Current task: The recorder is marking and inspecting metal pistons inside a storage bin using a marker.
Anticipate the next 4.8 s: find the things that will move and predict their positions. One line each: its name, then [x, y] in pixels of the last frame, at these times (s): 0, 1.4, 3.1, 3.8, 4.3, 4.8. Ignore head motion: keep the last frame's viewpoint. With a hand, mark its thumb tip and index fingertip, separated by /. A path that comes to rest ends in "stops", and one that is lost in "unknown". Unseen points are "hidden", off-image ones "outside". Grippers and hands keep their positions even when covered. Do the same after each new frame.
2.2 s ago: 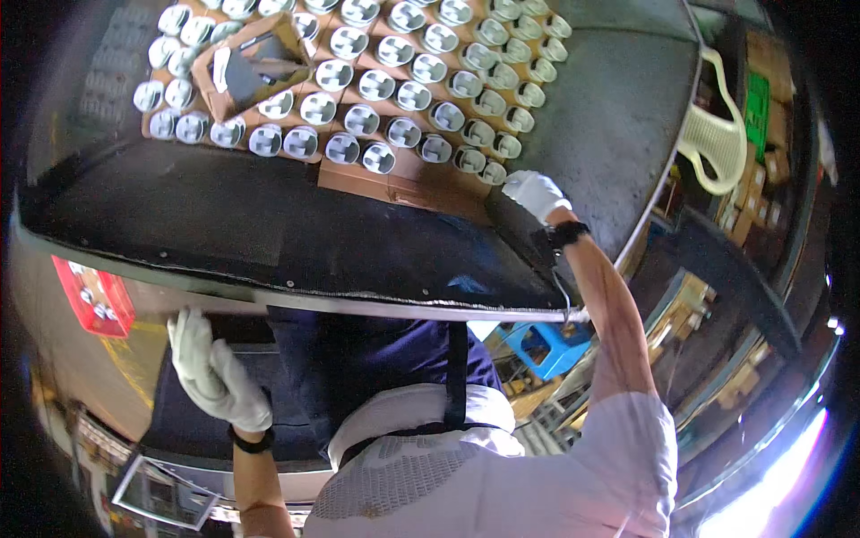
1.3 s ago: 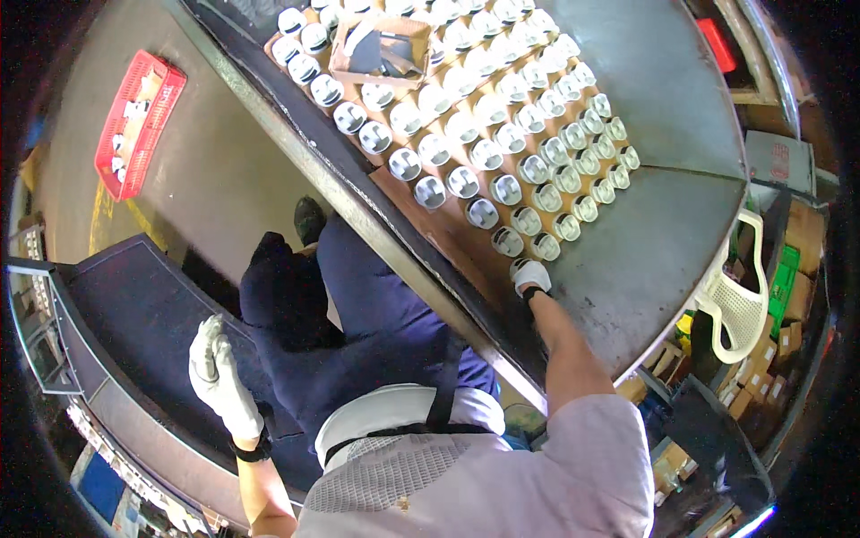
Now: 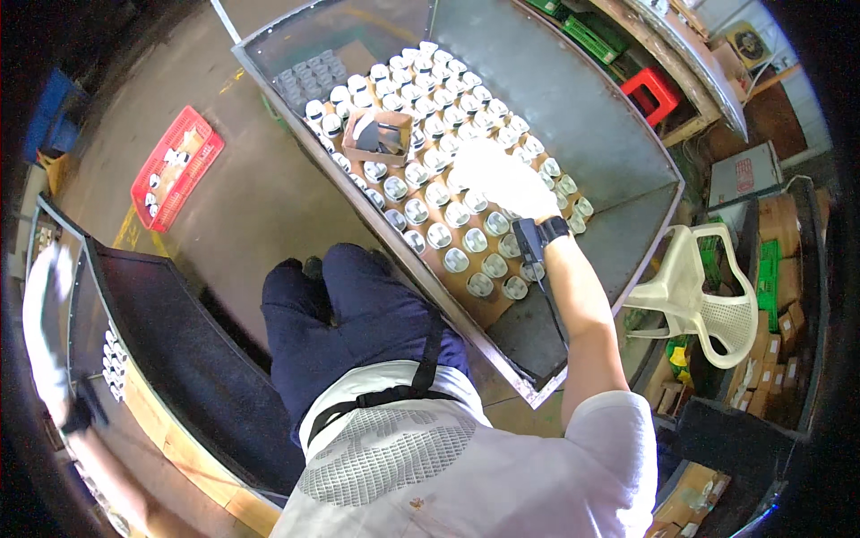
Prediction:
silver metal piston: [476, 164] [452, 181] [444, 181] [417, 165] [433, 174] [461, 193]
left hand: [41, 301]/[54, 252] [461, 216]/[468, 194] [462, 209]/[454, 164] [424, 163]/[429, 147] [461, 194]/[447, 149] [454, 213]/[460, 170]
right hand: [495, 186]/[491, 165] [469, 201]/[464, 197] [702, 93]/[671, 75] unknown

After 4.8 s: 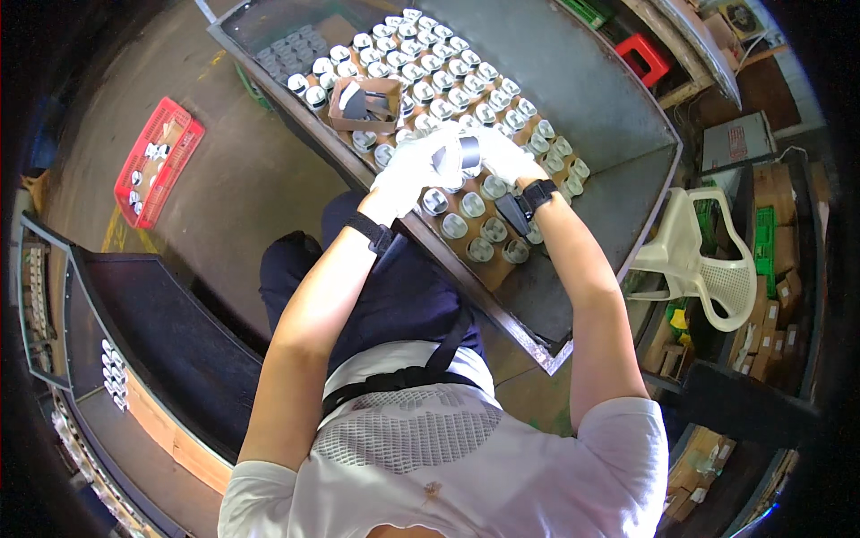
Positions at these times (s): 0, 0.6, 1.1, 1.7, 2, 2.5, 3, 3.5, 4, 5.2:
silver metal piston: [464, 153] [458, 173] [493, 269] [484, 297] [482, 281] stops
silver metal piston: [516, 250] [516, 250] [516, 250] [516, 250] [512, 247] [519, 245] [490, 143] [491, 152] [483, 160] [469, 163]
left hand: [455, 176]/[458, 130] [452, 154]/[441, 136] [425, 171]/[428, 154] [422, 165]/[424, 155] [424, 168]/[424, 159] [424, 176]/[423, 165] [427, 171]/[427, 162] [494, 188]/[498, 157] [494, 196]/[499, 163] [485, 194]/[472, 131]
right hand: [471, 144]/[456, 138] [470, 177]/[461, 174] [505, 269]/[512, 266] [489, 305]/[491, 308] [517, 261]/[522, 263] [515, 252]/[519, 251] [515, 164]/[508, 151] [509, 171]/[505, 149] [506, 176]/[501, 159] [501, 172]/[492, 165]

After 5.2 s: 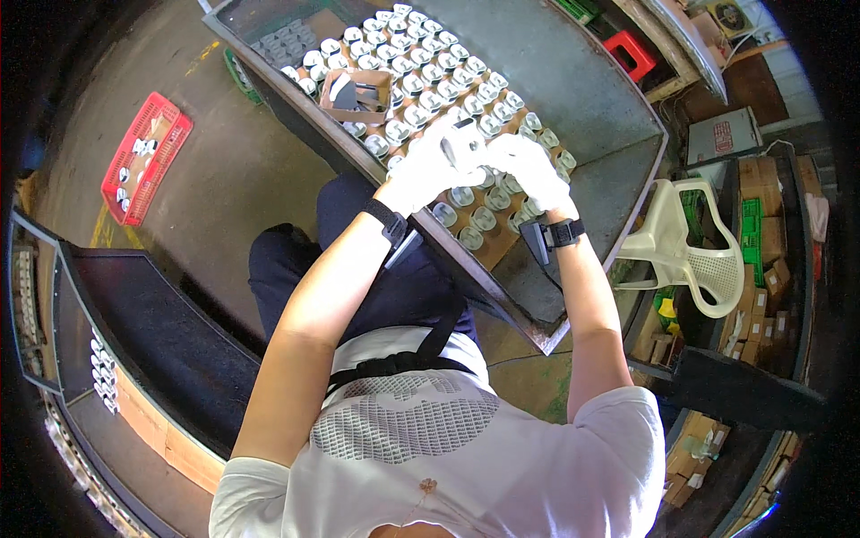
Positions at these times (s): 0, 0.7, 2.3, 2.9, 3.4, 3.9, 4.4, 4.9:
silver metal piston: [464, 145] [462, 142] [509, 229] [496, 239] [494, 242] [494, 239] [494, 239] [493, 248]
left hand: [478, 179]/[465, 118] [480, 180]/[467, 134] [424, 162]/[428, 148] [426, 164]/[426, 155] [427, 164]/[428, 156] [426, 165]/[426, 156] [427, 170]/[428, 158] [433, 164]/[430, 160]
right hand: [494, 157]/[485, 151] [512, 130]/[498, 130] [516, 214]/[520, 215] [499, 250]/[500, 252] [488, 260]/[491, 262] [474, 267]/[475, 269] [459, 280]/[463, 280] [482, 273]/[487, 275]

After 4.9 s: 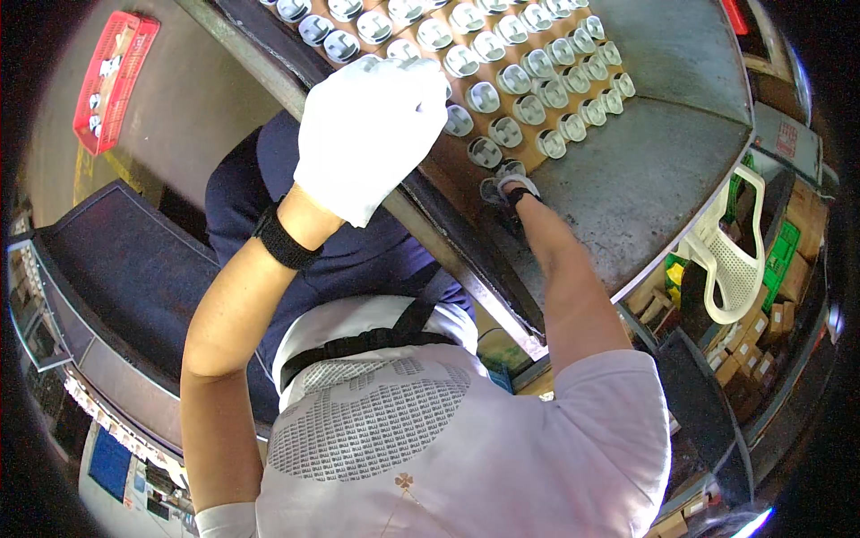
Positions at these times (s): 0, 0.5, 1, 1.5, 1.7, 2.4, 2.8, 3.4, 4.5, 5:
silver metal piston: [551, 143] [551, 143] [551, 143] [554, 130] [548, 126] [564, 44] [612, 83] [475, 339] [512, 213] [529, 236]
left hand: [430, 98]/[427, 90] [422, 98]/[424, 85] [419, 97]/[422, 80] [416, 94]/[420, 79] [415, 101]/[422, 82] [424, 99]/[416, 98] [468, 84]/[487, 55] [503, 131]/[523, 82] [493, 91]/[501, 60] [504, 92]/[509, 57]
right hand: [494, 183]/[499, 185] [486, 190]/[488, 193] [492, 182]/[493, 186] [544, 146]/[546, 141] [538, 143]/[541, 138] [551, 65]/[546, 64] [549, 56]/[551, 25] [521, 78]/[519, 52] [494, 75]/[501, 48] [494, 73]/[505, 40]

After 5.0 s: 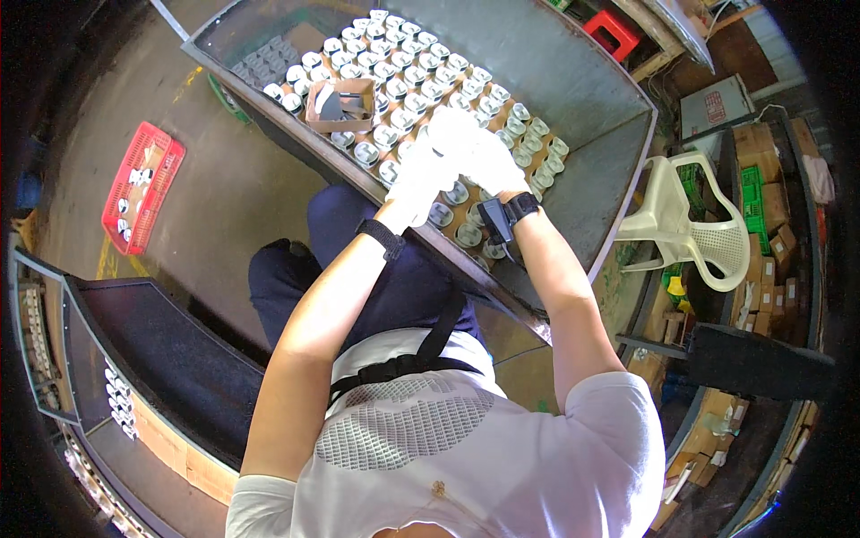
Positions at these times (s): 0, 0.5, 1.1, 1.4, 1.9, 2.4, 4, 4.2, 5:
silver metal piston: [450, 132] [449, 130] [446, 129] [439, 135] [438, 142] [455, 140] [438, 132] [436, 132] [407, 126]
left hand: [457, 153]/[457, 136] [448, 154]/[454, 151] [454, 162]/[455, 141] [450, 166]/[445, 147] [448, 145]/[454, 130] [460, 161]/[455, 134] [461, 163]/[428, 109] [459, 163]/[423, 106] [397, 116]/[404, 97]
right hand: [452, 153]/[455, 132] [459, 155]/[459, 137] [472, 141]/[466, 133] [459, 149]/[456, 137] [471, 144]/[458, 139] [486, 155]/[476, 142] [464, 145]/[460, 130] [461, 142]/[460, 126] [442, 129]/[432, 121]

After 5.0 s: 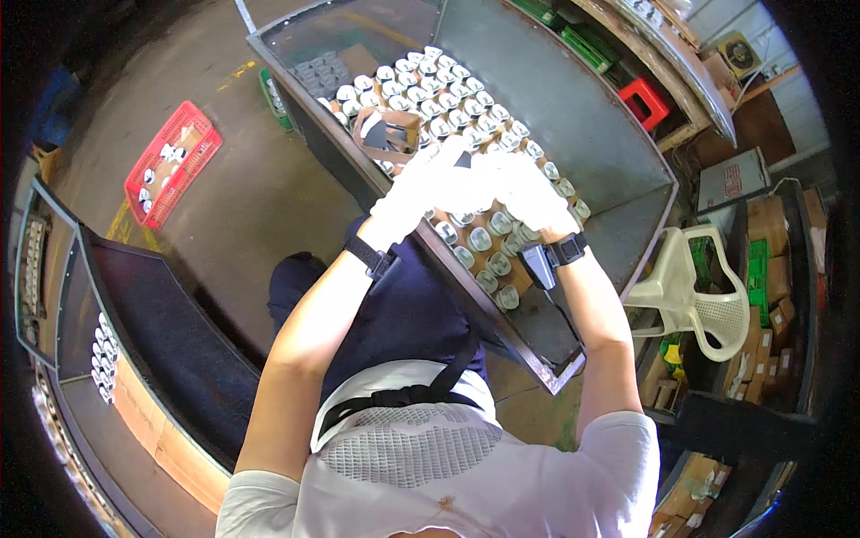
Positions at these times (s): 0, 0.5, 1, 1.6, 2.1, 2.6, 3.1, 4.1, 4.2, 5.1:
silver metal piston: [461, 172] [366, 130] [363, 164] [352, 155] [349, 164] [353, 162] [361, 137] [357, 259] [362, 277] [367, 315]
small open cardboard box: [387, 134] [387, 134] [388, 132] [432, 176] [444, 198] stops
black marker pen: hidden hidden hidden hidden hidden hidden [466, 182] [450, 146] [439, 167] [530, 105]
left hand: [451, 160]/[458, 143] [349, 121]/[357, 114] [348, 133]/[363, 126] [338, 121]/[341, 128] [333, 125]/[345, 135] [340, 122]/[349, 120] [356, 123]/[368, 118] [343, 201]/[376, 191] [347, 211]/[391, 178] [362, 258]/[371, 264]
right hand: [488, 180]/[479, 170] [433, 129]/[428, 129] [407, 160]/[410, 159] [452, 217]/[456, 218] [451, 215]/[452, 215] [451, 209]/[453, 208] [470, 193]/[480, 191] [428, 163]/[409, 156] [415, 182]/[393, 174] [517, 76]/[507, 102]

